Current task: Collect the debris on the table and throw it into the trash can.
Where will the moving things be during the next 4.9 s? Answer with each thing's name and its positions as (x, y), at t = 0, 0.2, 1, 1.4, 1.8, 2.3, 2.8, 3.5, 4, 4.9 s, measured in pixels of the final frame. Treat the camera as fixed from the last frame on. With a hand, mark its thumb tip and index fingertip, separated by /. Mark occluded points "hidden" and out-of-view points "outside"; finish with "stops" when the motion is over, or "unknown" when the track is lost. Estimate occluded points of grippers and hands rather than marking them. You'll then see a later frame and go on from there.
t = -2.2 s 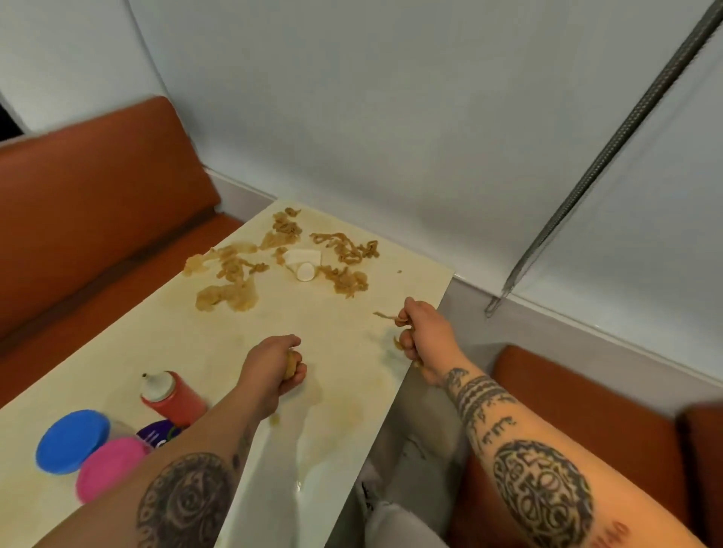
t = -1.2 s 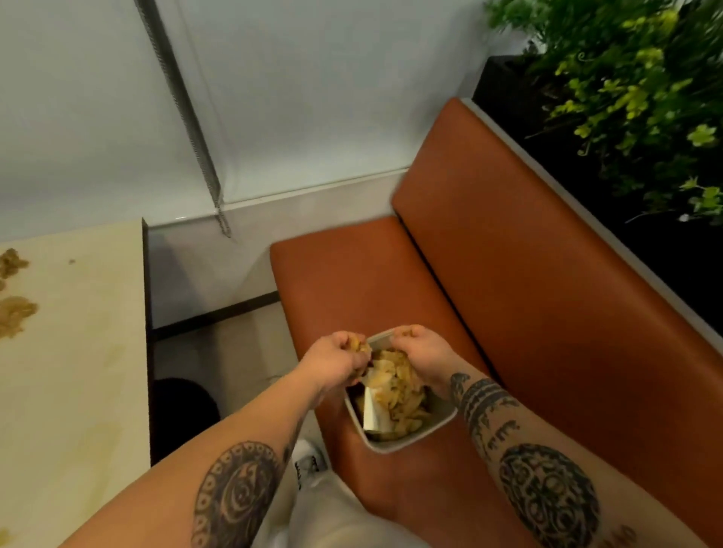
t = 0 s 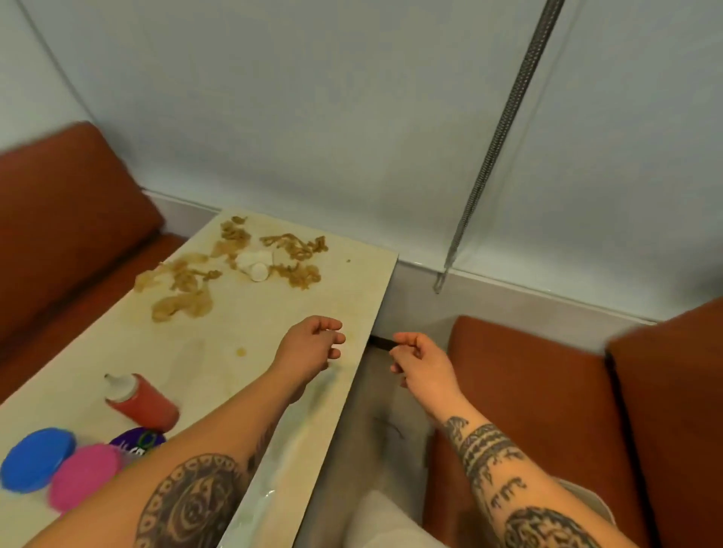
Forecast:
curled brown tissue scraps: (317, 245) (317, 245) (317, 245) (317, 245) (317, 245) (316, 241) (319, 235) (350, 242) (351, 241) (315, 266)
small knot of brown tissue: (295, 249) (295, 249) (295, 249) (295, 249) (295, 249) (295, 249) (295, 249) (292, 250) (291, 245) (270, 283)
left hand: (331, 335)/(341, 328) (269, 324)/(279, 318) (294, 258)/(298, 258) (290, 260)/(295, 255) (303, 252)/(298, 248) (282, 239)/(288, 238) (271, 239)/(273, 242) (295, 254)/(283, 250) (292, 243)/(289, 245) (281, 275)/(282, 285)
right hand: (396, 351)/(392, 343) (351, 328)/(345, 323) (320, 241)/(325, 241) (320, 247)/(323, 249) (334, 231)/(328, 225) (305, 240)/(318, 238) (318, 235)/(322, 235) (339, 227)/(339, 234) (343, 219)/(346, 233) (310, 262)/(313, 262)

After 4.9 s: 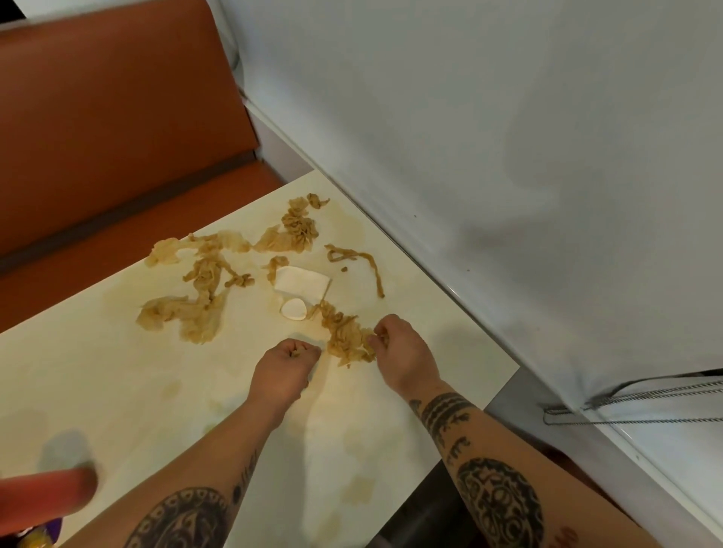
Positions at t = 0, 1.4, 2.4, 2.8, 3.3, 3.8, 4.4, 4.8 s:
curled brown tissue scraps: (378, 338) outside outside hidden hidden hidden hidden hidden
small knot of brown tissue: (296, 353) (175, 528) outside hidden hidden hidden hidden hidden
left hand: (316, 346)/(313, 358) (199, 540)/(206, 547) outside outside outside outside (250, 379)/(263, 372) (274, 368)/(285, 362)
right hand: (372, 334)/(377, 336) outside outside outside outside outside (329, 317)/(328, 315) (330, 310)/(327, 314)

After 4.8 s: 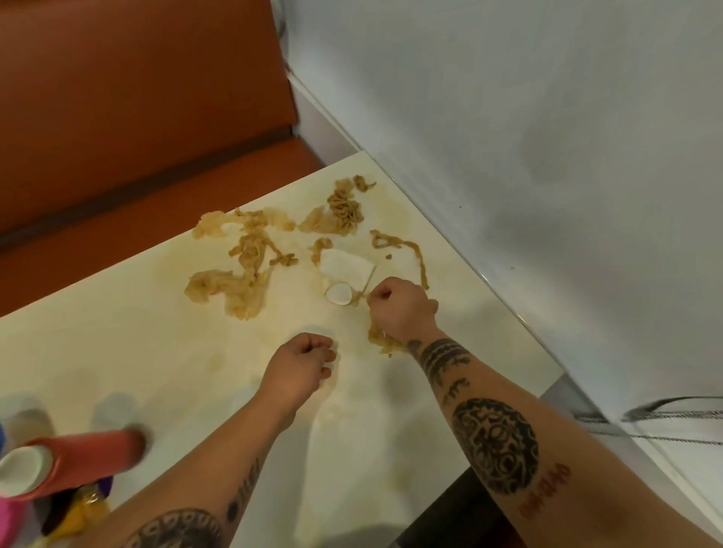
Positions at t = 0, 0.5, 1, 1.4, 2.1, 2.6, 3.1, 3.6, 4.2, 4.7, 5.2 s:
crumpled brown tissue clump: (382, 333) (410, 300) (474, 324) (459, 331) (434, 343) (457, 319) (460, 329) (453, 308) (445, 287) (442, 306) (439, 329)
short twisted brown tissue strip: hidden (371, 297) (371, 297) (371, 297) (371, 297) (375, 298) (378, 305) (385, 302) hidden hidden hidden
long twisted brown tissue strip: (409, 245) (409, 245) (409, 245) (409, 245) (409, 245) (409, 245) (409, 245) (409, 245) (411, 247) (408, 255) (421, 259)
left hand: (320, 351)/(332, 346) (363, 324)/(373, 319) (396, 322)/(401, 319) (352, 316)/(364, 308) (386, 339)/(386, 325) (372, 307)/(382, 300) (378, 307)/(376, 313) (381, 297)/(376, 305) (385, 234)/(384, 239) (391, 246)/(386, 250) (409, 245)/(399, 254)
right hand: (377, 298)/(372, 301) (432, 271)/(429, 271) (476, 307)/(470, 301) (433, 306)/(435, 323) (425, 339)/(437, 353) (444, 332)/(451, 324) (451, 301)/(467, 318) (408, 333)/(419, 332) (432, 277)/(438, 276) (421, 280)/(427, 291) (449, 276)/(437, 289)

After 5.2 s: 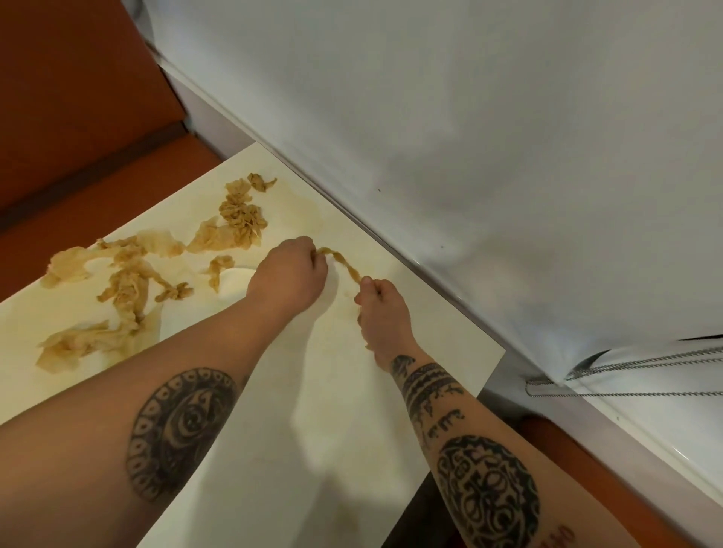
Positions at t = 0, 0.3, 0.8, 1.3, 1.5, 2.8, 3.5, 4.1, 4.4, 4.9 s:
crumpled brown tissue clump: (363, 342) (361, 363) (405, 536) outside outside outside hidden hidden hidden hidden
long twisted brown tissue strip: (340, 259) (313, 274) (220, 500) outside outside hidden hidden hidden hidden hidden
flattened white paper cup: (237, 278) (237, 278) (237, 278) (237, 278) (237, 278) (237, 278) (237, 278) (237, 278) (238, 291) (253, 271)
left hand: (318, 249)/(310, 261) (277, 269)/(298, 272) (206, 473)/(218, 468) outside outside outside outside (118, 376)/(131, 369) (152, 350)/(127, 334) (122, 360)/(135, 363)
right hand: (368, 277)/(359, 292) (351, 301)/(348, 309) (212, 540)/outside outside outside outside outside (191, 324)/(236, 280) (227, 315)/(243, 280) (238, 279)/(243, 281)

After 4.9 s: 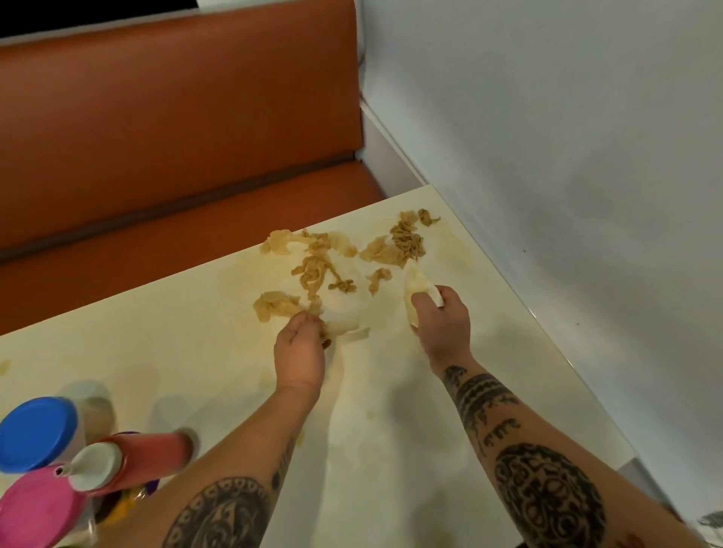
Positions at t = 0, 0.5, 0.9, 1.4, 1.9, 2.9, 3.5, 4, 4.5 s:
flattened white paper cup: (419, 290) (383, 303) (368, 302) (402, 302) (421, 316) (410, 485) outside outside outside
large soggy brown tissue: (298, 313) (284, 305) (275, 309) (304, 322) (336, 291) (249, 476) outside outside outside
tangled brown tissue shreds: (316, 272) (316, 272) (316, 272) (316, 272) (323, 276) (251, 472) outside outside outside
left hand: (317, 324)/(324, 331) (265, 296)/(252, 278) (259, 301)/(260, 322) (305, 288)/(306, 288) (342, 289)/(334, 296) (284, 493)/(268, 482) outside outside outside
right hand: (415, 293)/(415, 296) (384, 306)/(380, 300) (368, 305)/(364, 297) (407, 303)/(403, 298) (428, 317)/(426, 308) outside/(402, 539) outside outside outside

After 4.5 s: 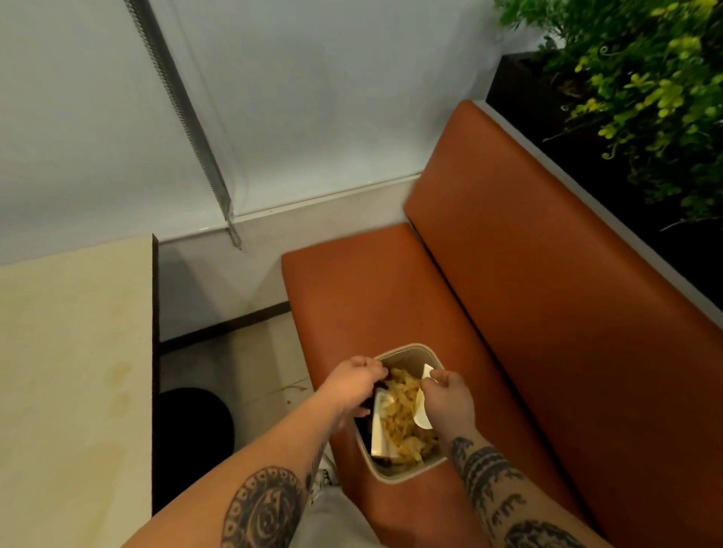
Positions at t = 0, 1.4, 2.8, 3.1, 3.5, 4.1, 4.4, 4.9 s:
left hand: (383, 369)/(385, 369) outside outside outside outside outside outside outside
right hand: (425, 382)/(430, 373) outside outside outside outside outside outside outside

